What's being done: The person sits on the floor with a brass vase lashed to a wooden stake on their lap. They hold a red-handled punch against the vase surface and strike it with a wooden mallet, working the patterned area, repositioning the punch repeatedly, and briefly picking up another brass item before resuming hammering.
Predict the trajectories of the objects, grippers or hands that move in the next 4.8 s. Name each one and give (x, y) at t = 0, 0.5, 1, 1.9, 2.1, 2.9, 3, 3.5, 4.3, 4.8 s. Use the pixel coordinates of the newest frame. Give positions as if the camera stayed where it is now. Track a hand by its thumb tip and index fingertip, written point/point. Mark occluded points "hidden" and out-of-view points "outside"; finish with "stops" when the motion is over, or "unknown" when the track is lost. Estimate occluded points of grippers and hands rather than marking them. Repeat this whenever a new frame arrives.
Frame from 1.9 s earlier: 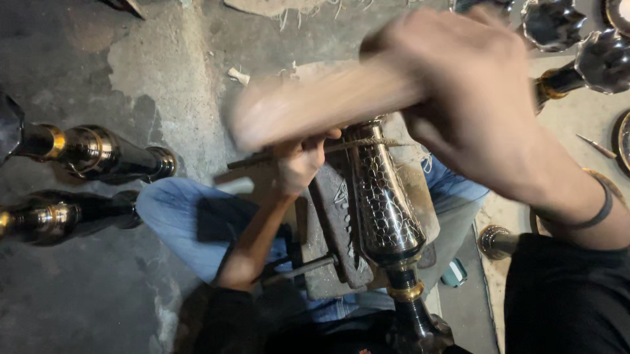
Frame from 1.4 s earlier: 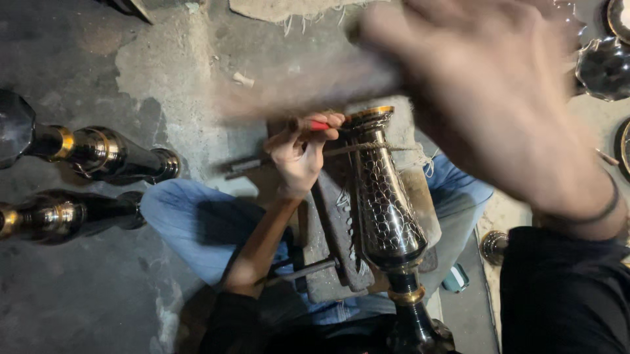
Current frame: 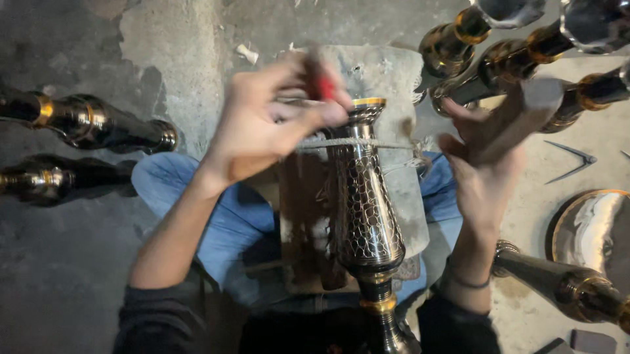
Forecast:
red-handled metal punch: (322, 83) (425, 117) (427, 126) (418, 136) (419, 128) (409, 125) (411, 124) (407, 139) (410, 131) (407, 130)
wooden mallet stick: (514, 123) (500, 160) (528, 155) (464, 152) (519, 147) (477, 133) (520, 134) (464, 149) (514, 135) (498, 142)
left hand: (334, 111)/(336, 87) (387, 112)/(423, 103) (409, 132)/(445, 110) (394, 126)/(415, 125) (386, 115)/(432, 112) (368, 105)/(408, 111) (364, 104)/(416, 107) (375, 112)/(414, 128) (372, 100)/(428, 114) (368, 107)/(419, 112)
right hand: (446, 148)/(465, 120) (447, 174)/(460, 173) (453, 143)/(481, 134) (448, 149)/(463, 145) (471, 149)/(490, 142) (480, 144)/(495, 141) (494, 138)/(513, 139) (471, 130)/(492, 129) (505, 137)/(552, 123) (505, 160)/(515, 146)

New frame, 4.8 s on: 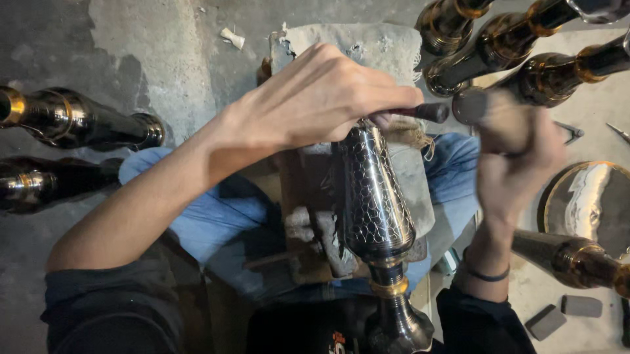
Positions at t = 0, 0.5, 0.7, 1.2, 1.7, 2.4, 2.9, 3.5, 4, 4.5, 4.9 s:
red-handled metal punch: (409, 111) (415, 131) (413, 133) (417, 119) (405, 125) (408, 132) (403, 111) (395, 115) (324, 98) (286, 70) (330, 47)
wooden mallet stick: (497, 120) (557, 172) (570, 175) (567, 176) (585, 175) (563, 188) (504, 126) (585, 158) (471, 154) (422, 309) (425, 271)
left hand: (368, 89)/(422, 91) (382, 100)/(423, 115) (386, 105)/(425, 118) (383, 92)/(429, 104) (368, 102)/(406, 113) (368, 110)/(407, 115) (371, 105)/(410, 96) (360, 105)/(392, 104) (333, 99)/(341, 82) (304, 88)/(301, 75) (345, 74)/(343, 49)
right hand: (504, 138)/(515, 123) (502, 141)/(541, 137) (497, 145)/(541, 138) (509, 138)/(541, 138) (532, 146)/(564, 135) (503, 152)/(546, 144) (479, 148)/(490, 148) (501, 148)/(506, 127) (471, 179)/(485, 163) (431, 329)/(432, 298) (413, 293)/(398, 263)

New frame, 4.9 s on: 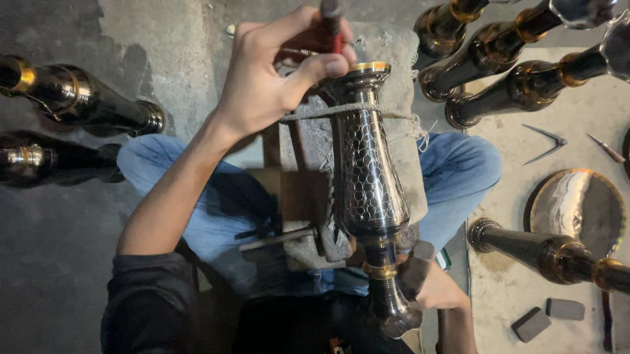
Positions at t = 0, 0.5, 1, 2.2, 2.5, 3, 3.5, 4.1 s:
red-handled metal punch: (335, 37) (391, 60) (429, 95) (418, 106) (416, 102) (417, 112) stops
wooden mallet stick: (415, 270) (521, 197) (487, 146) (541, 157) (473, 127) (547, 158) (481, 139) (545, 166)
left hand: (347, 63)/(347, 40) (380, 76)/(409, 46) (393, 82)/(426, 76) (400, 104)/(416, 90) (383, 83)/(419, 88) (384, 79)/(425, 101) (388, 90)/(414, 108) (381, 77)/(423, 98)
right hand: (403, 292)/(390, 263) (464, 207)/(469, 211) (439, 168)/(451, 161) (470, 139)/(499, 127) (479, 143)/(493, 137) (475, 145)/(509, 139) (487, 143)/(514, 142) (500, 133)/(527, 131)

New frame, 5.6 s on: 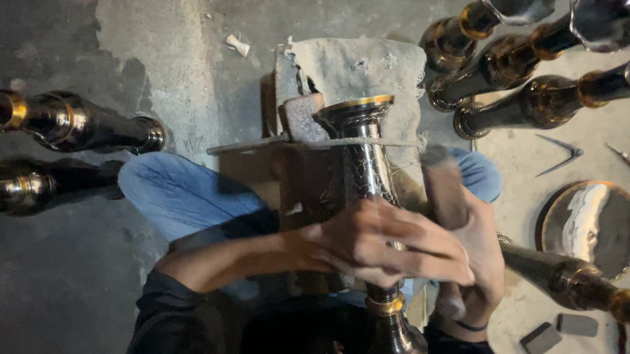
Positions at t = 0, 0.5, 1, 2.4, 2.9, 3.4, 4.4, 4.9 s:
red-handled metal punch: (448, 291) (410, 135) (436, 127) (420, 134) (430, 140) (423, 138) (420, 138) (407, 133)
wooden mallet stick: (445, 189) (489, 177) (516, 161) (487, 142) (519, 173) (550, 169) (578, 198) (500, 143)
left hand: (425, 252)/(463, 272) (387, 140)/(423, 141) (414, 113)/(435, 108) (387, 102)/(428, 115) (402, 110)/(424, 120) (390, 109)/(431, 120) (379, 104)/(424, 123) (365, 114)/(405, 120)
right hand: (426, 218)/(420, 190) (436, 196)/(449, 192) (466, 167)/(485, 169) (487, 151)/(501, 148) (489, 160)/(508, 149) (513, 154)/(533, 144) (520, 160)/(549, 162) (517, 174)/(531, 156)

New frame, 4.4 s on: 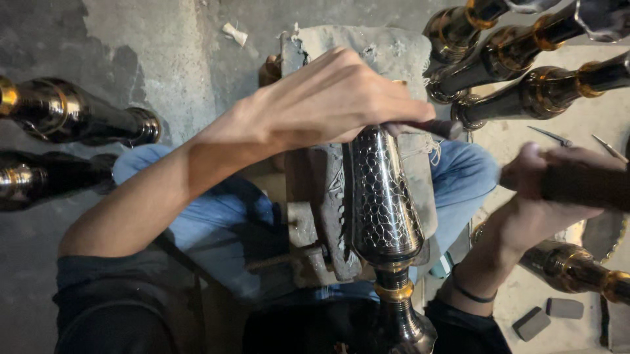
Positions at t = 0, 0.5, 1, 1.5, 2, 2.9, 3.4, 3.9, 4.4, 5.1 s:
red-handled metal punch: (427, 126) (413, 121) (413, 127) (379, 126) (339, 81) (334, 65) (433, 77) (444, 76) (447, 81) (447, 90)
wooden mallet stick: (576, 184) (501, 132) (560, 180) (567, 165) (478, 177) (438, 159) (461, 156) (541, 126) (473, 89) (537, 119)
left hand: (387, 92)/(432, 111) (370, 103)/(412, 108) (374, 102)/(409, 115) (348, 110)/(382, 110) (349, 97)/(364, 79) (325, 78)/(344, 54) (411, 87)/(456, 50) (406, 76)/(451, 59) (416, 85)/(456, 66) (408, 92)/(459, 71)
right hand: (519, 149)/(548, 150) (517, 163)/(531, 144) (535, 145)/(564, 136) (509, 141)/(529, 128) (446, 181)/(455, 170) (423, 174)/(440, 166) (435, 170)/(449, 170) (477, 139)/(518, 119) (439, 136)/(476, 109) (471, 133)/(542, 111)

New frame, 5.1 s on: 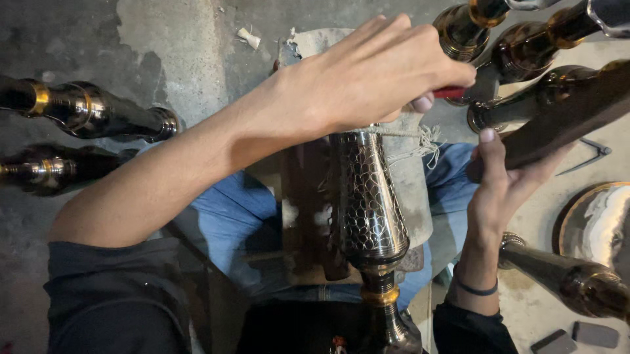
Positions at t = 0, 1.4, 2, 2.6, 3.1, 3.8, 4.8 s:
red-handled metal punch: (449, 92) (431, 65) (432, 73) (421, 77) (390, 58) (432, 71) (426, 91)
wooden mallet stick: (556, 123) (574, 83) (594, 88) (576, 71) (607, 49) (556, 86) (599, 96)
left hand: (409, 94)/(461, 72) (397, 75)/(438, 46) (406, 80)/(451, 47) (407, 79)/(435, 58) (385, 76)/(398, 42) (409, 80)/(442, 50) (395, 87)/(437, 70)
right hand: (483, 137)/(562, 115) (497, 113)/(575, 68) (520, 141)/(589, 112) (517, 109)/(573, 56) (552, 74)/(584, 7) (497, 109)/(557, 63) (523, 137)/(543, 87)

